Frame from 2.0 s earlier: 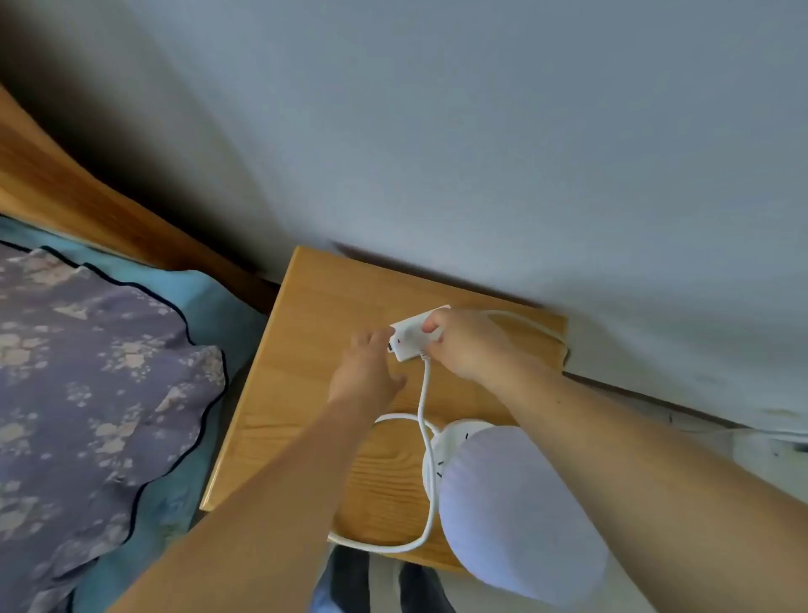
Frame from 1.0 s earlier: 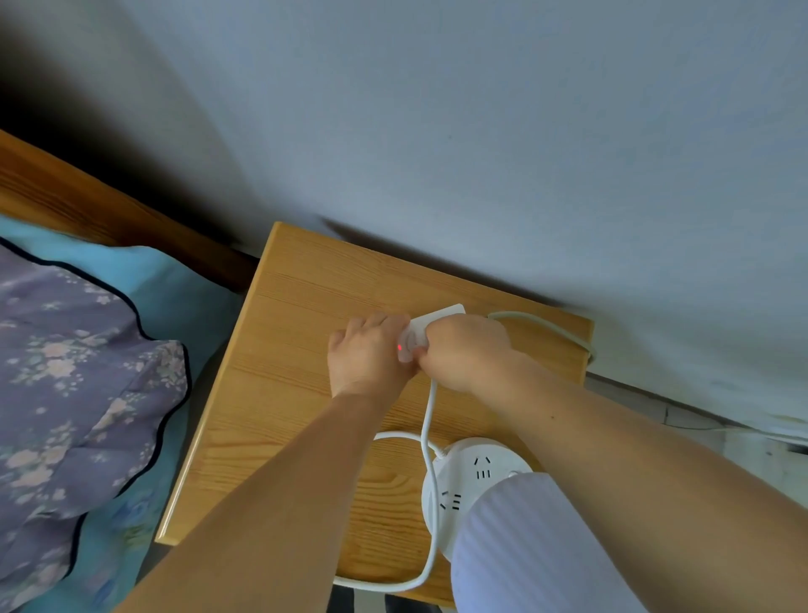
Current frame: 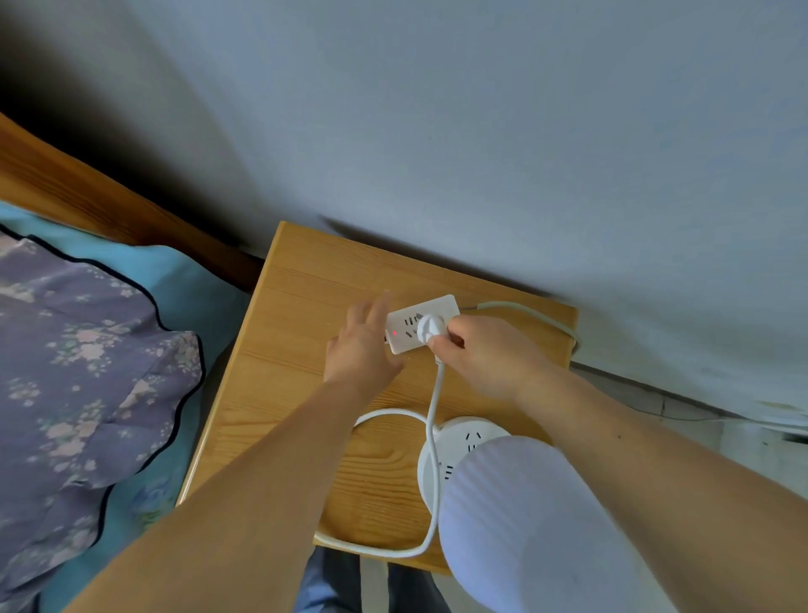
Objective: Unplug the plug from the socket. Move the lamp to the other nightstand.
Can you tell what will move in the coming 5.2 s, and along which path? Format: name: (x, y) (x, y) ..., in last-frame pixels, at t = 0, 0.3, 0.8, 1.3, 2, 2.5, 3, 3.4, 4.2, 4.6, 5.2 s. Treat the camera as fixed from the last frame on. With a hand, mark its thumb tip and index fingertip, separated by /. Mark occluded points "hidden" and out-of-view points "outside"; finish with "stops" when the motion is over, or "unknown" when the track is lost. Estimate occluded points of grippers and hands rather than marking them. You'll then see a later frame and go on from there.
white power plug with cord: (431, 329) (428, 328) (466, 342) (506, 414) (498, 426) (419, 548) hidden hidden hidden hidden hidden
white table lamp with pleated shade: (514, 508) (514, 508) (514, 508) (514, 508) (501, 505) (514, 571) outside hidden hidden hidden hidden
left hand: (402, 360)/(386, 292) (373, 374)/(401, 359) (435, 415)/(445, 438) (490, 480)/(495, 514) (496, 492)/(505, 527) outside unknown
right hand: (429, 329)/(456, 357) (425, 331)/(454, 364) (461, 350)/(461, 384) (619, 520)/(611, 487) outside/(603, 482) outside/(647, 571) unknown

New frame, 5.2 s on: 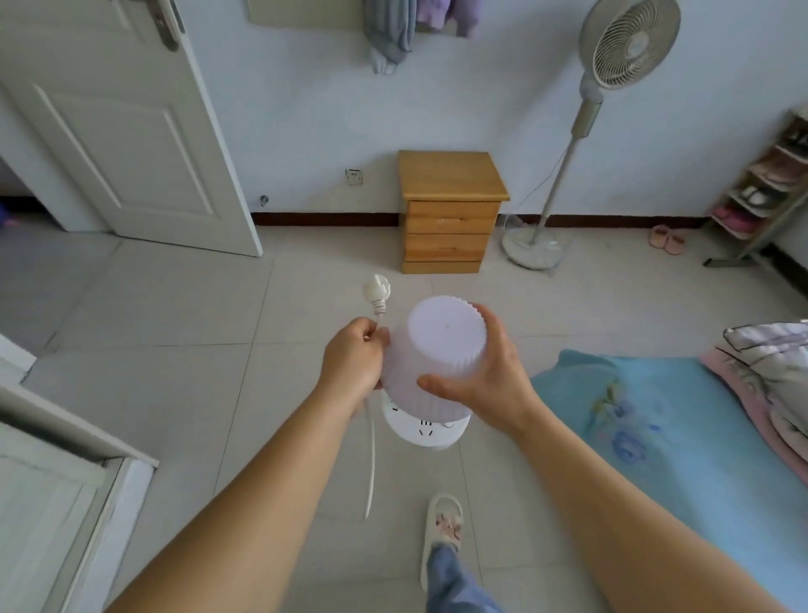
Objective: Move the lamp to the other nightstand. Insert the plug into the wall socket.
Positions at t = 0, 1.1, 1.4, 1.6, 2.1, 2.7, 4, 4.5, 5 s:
white power plug with cord: (377, 289) (407, 86) (416, 81) (409, 81) (388, 88) (383, 102) (383, 104) (374, 102) (357, 131)
white table lamp with pleated shade: (433, 369) (430, 132) (438, 123) (435, 122) (431, 133) (428, 148) (436, 162) stops
left hand: (380, 328)/(382, 346) (407, 103)/(409, 112) (418, 96)/(421, 100) (415, 95)/(417, 98) (393, 102)/(397, 101) (387, 114)/(390, 113) (388, 113)/(389, 116) (376, 118)/(377, 119) (359, 143)/(356, 141)
right hand: (421, 379)/(461, 303) (422, 109)/(446, 93) (434, 100)/(452, 88) (433, 102)/(447, 87) (424, 110)/(441, 101) (418, 125)/(438, 116) (414, 105)/(418, 100) (372, 101)/(377, 101) (354, 124)/(358, 129)

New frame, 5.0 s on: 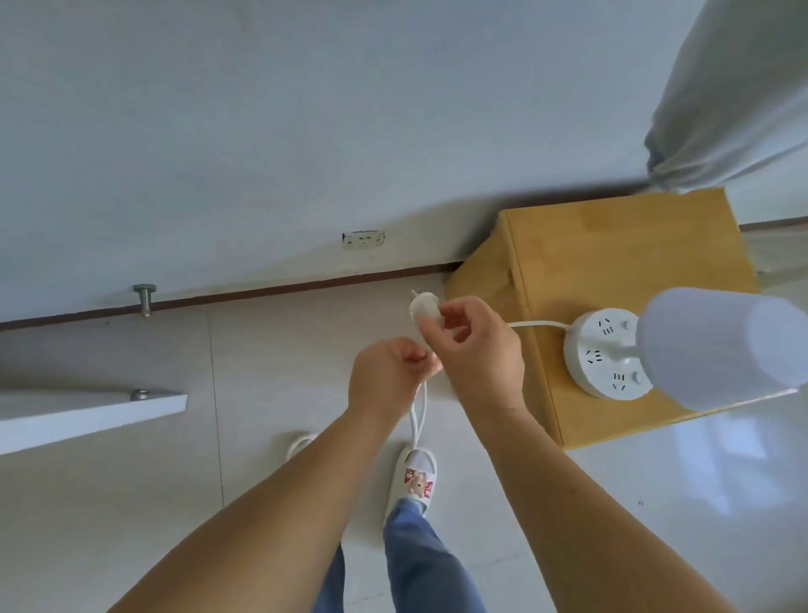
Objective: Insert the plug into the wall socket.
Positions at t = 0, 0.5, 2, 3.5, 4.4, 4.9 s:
white power plug with cord: (425, 308) (412, 302) (372, 255) (364, 253) stops
left hand: (435, 349)/(432, 368) (419, 328)/(416, 334) (368, 263)/(373, 264) (360, 260)/(368, 268) stops
right hand: (422, 309)/(436, 312) (409, 312)/(413, 304) (369, 260)/(370, 264) (359, 256)/(361, 263) stops

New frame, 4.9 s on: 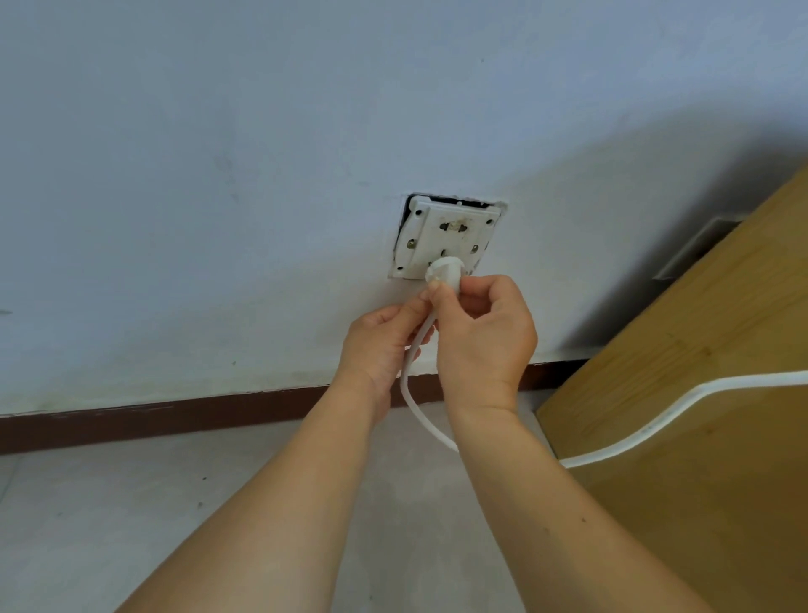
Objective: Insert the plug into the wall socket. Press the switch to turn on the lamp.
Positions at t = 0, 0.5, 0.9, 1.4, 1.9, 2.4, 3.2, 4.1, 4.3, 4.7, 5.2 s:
left hand: (434, 287)/(438, 326) (432, 283)/(440, 317) (432, 283)/(439, 314) (391, 264)/(401, 280) (624, 200)/(632, 181) outside unknown
right hand: (434, 275)/(450, 285) (431, 268)/(444, 276) (432, 268)/(444, 274) (431, 262)/(445, 268) (647, 252)/(645, 236) outside unknown

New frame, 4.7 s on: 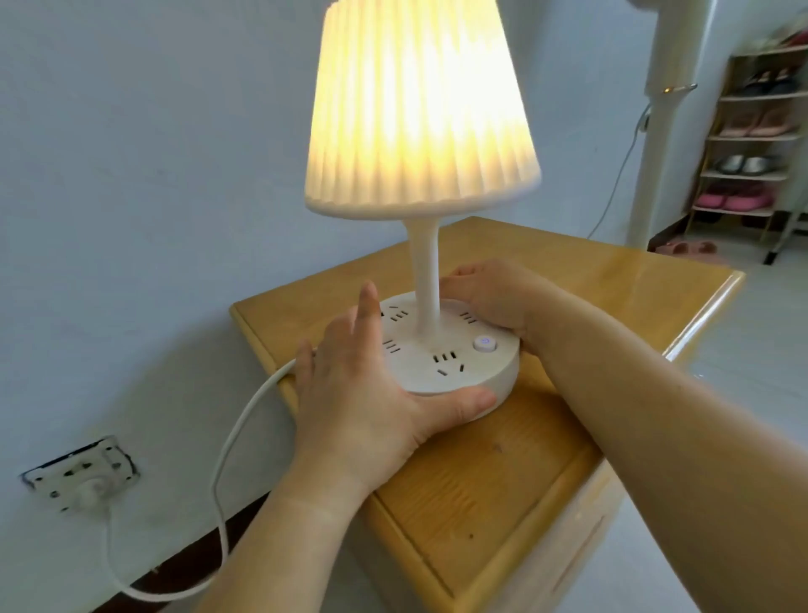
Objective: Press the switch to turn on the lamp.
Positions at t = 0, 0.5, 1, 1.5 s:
left hand: (500, 402)/(368, 267) (497, 403)/(364, 270) (509, 410)/(368, 271) (495, 390)/(343, 246)
right hand: (415, 289)/(432, 303) (423, 305)/(436, 306) (417, 254)/(440, 299) (448, 247)/(438, 285)

